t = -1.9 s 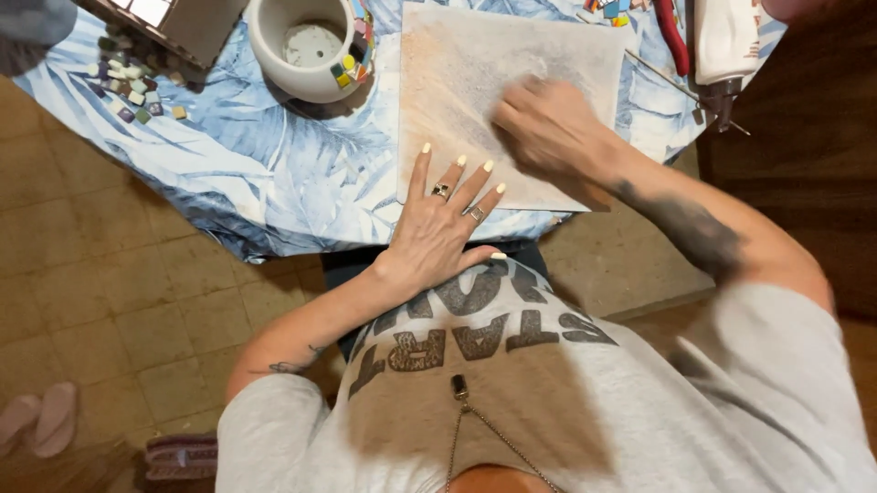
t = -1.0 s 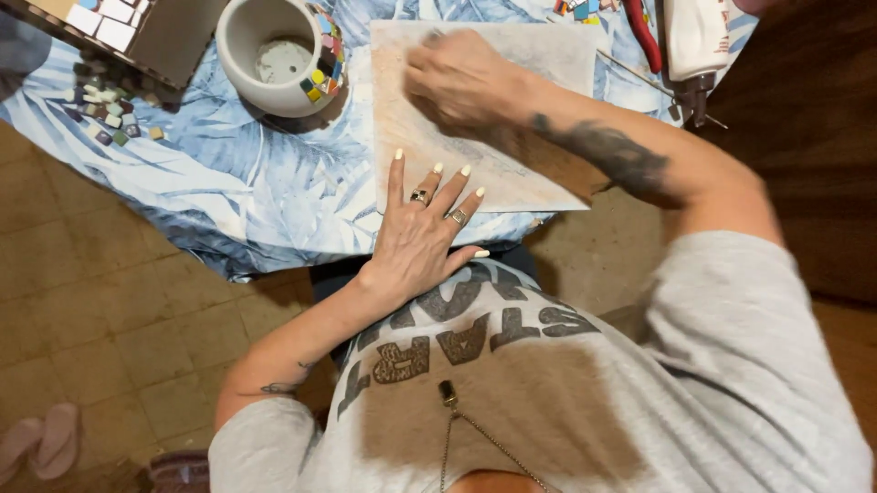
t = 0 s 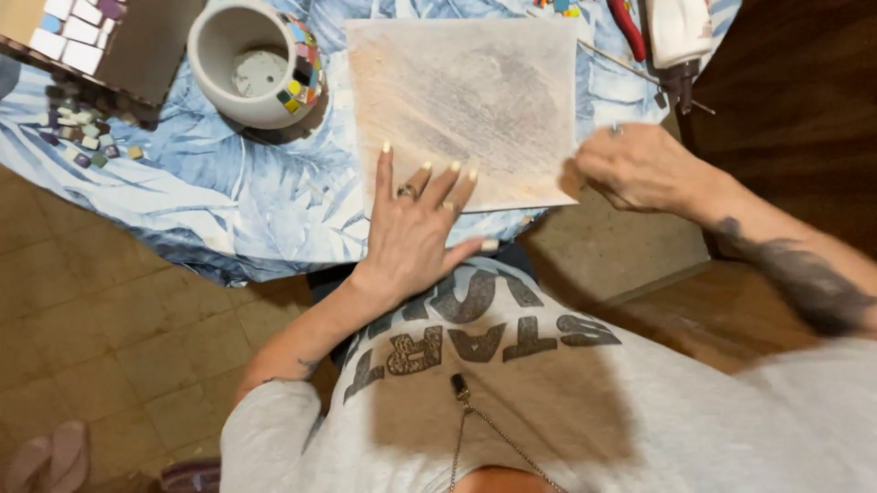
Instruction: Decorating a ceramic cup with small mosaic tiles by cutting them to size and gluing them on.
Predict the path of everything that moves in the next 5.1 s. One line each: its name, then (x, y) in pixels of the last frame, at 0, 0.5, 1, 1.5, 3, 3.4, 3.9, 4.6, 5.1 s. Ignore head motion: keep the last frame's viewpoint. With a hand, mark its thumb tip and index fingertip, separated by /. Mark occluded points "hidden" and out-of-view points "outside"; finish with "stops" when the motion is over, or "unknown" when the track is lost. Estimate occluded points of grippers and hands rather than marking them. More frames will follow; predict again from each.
left hand: (487, 243)/(473, 181) (455, 160)/(460, 115) (454, 160)/(454, 126) (444, 152)/(452, 135) (469, 242)/(472, 190) (470, 246)/(470, 189) (469, 248)/(470, 191) (462, 169)/(467, 135) (451, 162)/(461, 134)
right hand: (583, 182)/(579, 179) (466, 121)/(451, 140) (460, 126)/(447, 144) (466, 132)/(441, 161) (390, 57)/(407, 56) (525, 152)/(544, 159) (512, 146)/(512, 137) (479, 137)/(460, 143) (478, 133)/(459, 149)

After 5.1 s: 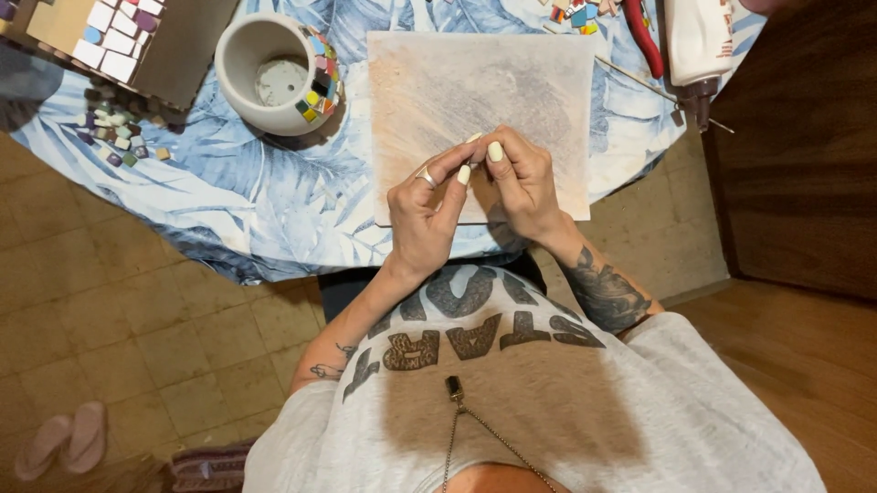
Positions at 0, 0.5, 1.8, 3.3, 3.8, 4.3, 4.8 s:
tiny mosaic tile piece: (474, 163) (491, 198) (491, 198) (495, 137) (505, 136) (504, 138) (499, 144)
left hand: (462, 173)/(472, 146) (406, 160)/(416, 153) (449, 186)/(459, 167) (495, 158)/(513, 148) (494, 146)/(514, 139) (500, 151)/(514, 141) (495, 155)/(513, 143)
right hand: (489, 145)/(470, 160) (521, 157)/(517, 156) (502, 204)/(508, 191) (505, 137)/(505, 134) (515, 127)/(501, 125) (511, 127)/(499, 126) (507, 144)/(503, 131)

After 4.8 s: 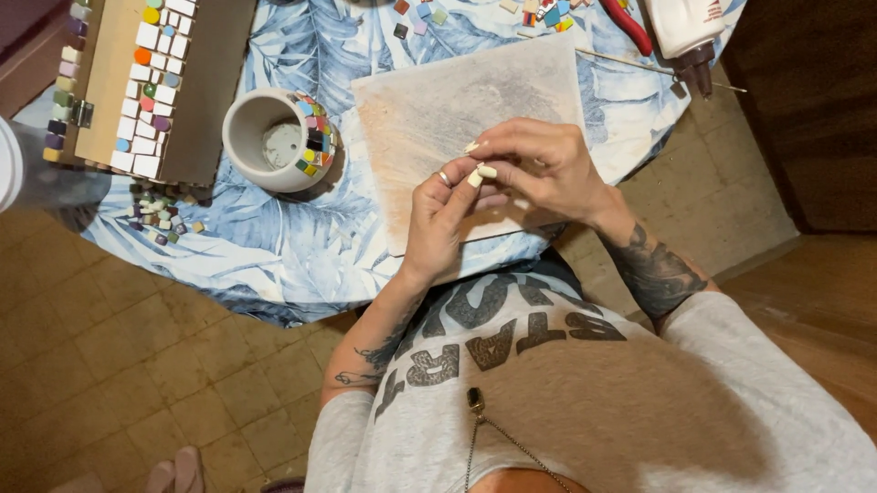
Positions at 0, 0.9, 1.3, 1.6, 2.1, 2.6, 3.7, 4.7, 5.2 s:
white glue bottle with brown nozzle: (685, 25) (685, 25) (673, 7) outside (841, 6) (732, 82) (710, 88) (704, 48) outside
tiny mosaic tile piece: (478, 164) (497, 182) (506, 194) (514, 194) (506, 177) (509, 179) (505, 189) (508, 195) (515, 184)
left hand: (476, 175)/(493, 160) (502, 191)/(499, 181) (494, 199)/(496, 192) (504, 204)/(505, 194) (501, 187)/(495, 175) (501, 186)/(491, 181) (493, 196)/(484, 193) (495, 202)/(486, 200) (504, 200)/(498, 190)
right hand: (482, 165)/(476, 153) (504, 183)/(502, 185) (660, 18)/outside (670, 20)/(739, 15) (796, 40)/outside (666, 139)/(761, 68) (656, 137)/(741, 78) (708, 90)/(733, 40) (576, 118)/(581, 102)

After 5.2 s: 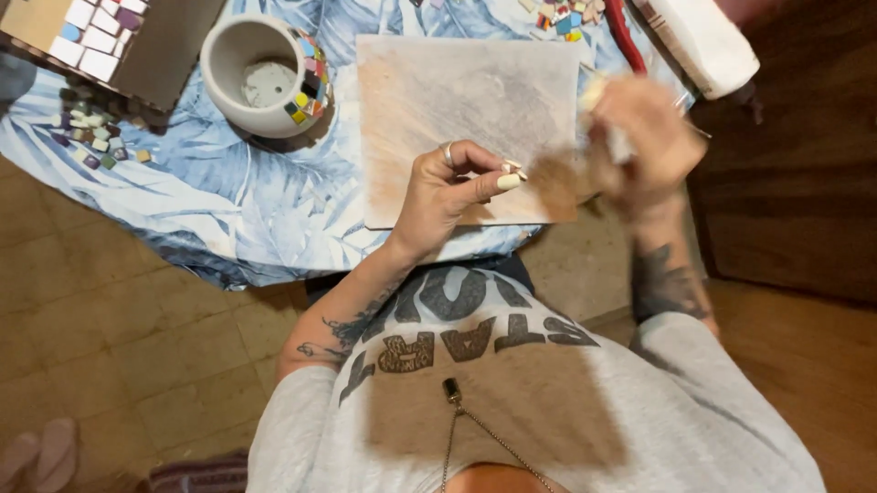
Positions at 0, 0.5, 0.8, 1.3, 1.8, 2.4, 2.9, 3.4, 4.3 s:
white ceramic cup with mosaic tiles: (265, 77) (265, 77) (265, 77) (265, 77) (265, 77) (265, 77) (280, 79) (408, 75) (401, 91)
tiny mosaic tile piece: (518, 173) (533, 174) (542, 179) (547, 180) (542, 169) (543, 160) (527, 147) (462, 72) (386, 56)
left hand: (512, 183)/(507, 173) (529, 180)/(524, 170) (539, 188)/(532, 180) (544, 188)/(546, 180) (508, 177)/(540, 173) (469, 217)/(443, 225) (256, 124)/(251, 105) outside/(336, 73) outside/(325, 79)
right hand: (595, 117)/(602, 103) (539, 187)/(544, 173) (542, 196)/(546, 183) (544, 195)/(549, 179) (539, 175)/(549, 165) (545, 167)/(554, 162) (529, 153)/(534, 146) (465, 91)/(480, 72) (391, 59)/(395, 45)

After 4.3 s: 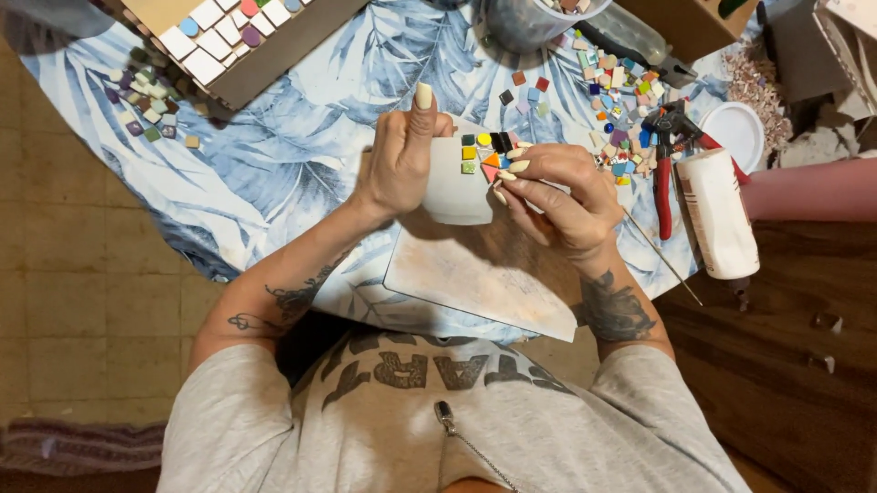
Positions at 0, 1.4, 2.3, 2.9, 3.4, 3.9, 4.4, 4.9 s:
left hand: (423, 94)/(423, 165) (420, 94)/(439, 170) stops
right hand: (500, 184)/(512, 179) (498, 186)/(505, 171) (511, 192)/(505, 195) (513, 198)/(507, 196) (510, 192)/(503, 190) (512, 193)/(503, 191) (532, 194)/(534, 178) (499, 199)/(507, 183)

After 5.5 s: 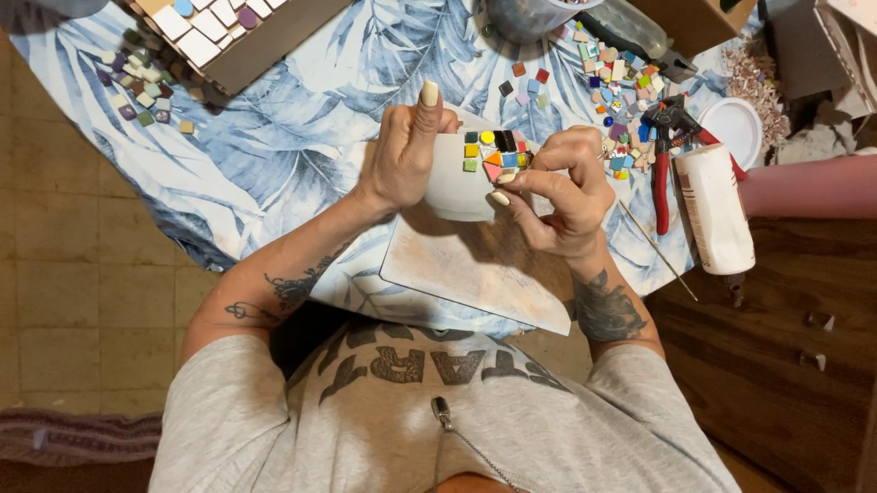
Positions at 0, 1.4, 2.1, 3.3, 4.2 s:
tiny mosaic tile piece: (497, 183) (494, 185) (498, 201) stops
left hand: (430, 94)/(432, 162) (416, 100)/(440, 160) (424, 113)/(443, 164) (428, 119)/(446, 173) (429, 118)/(440, 171)
right hand: (498, 190)/(511, 177) (553, 204)/(557, 168) (499, 239)/(501, 220) (493, 250)/(495, 221) (492, 244)/(493, 219)

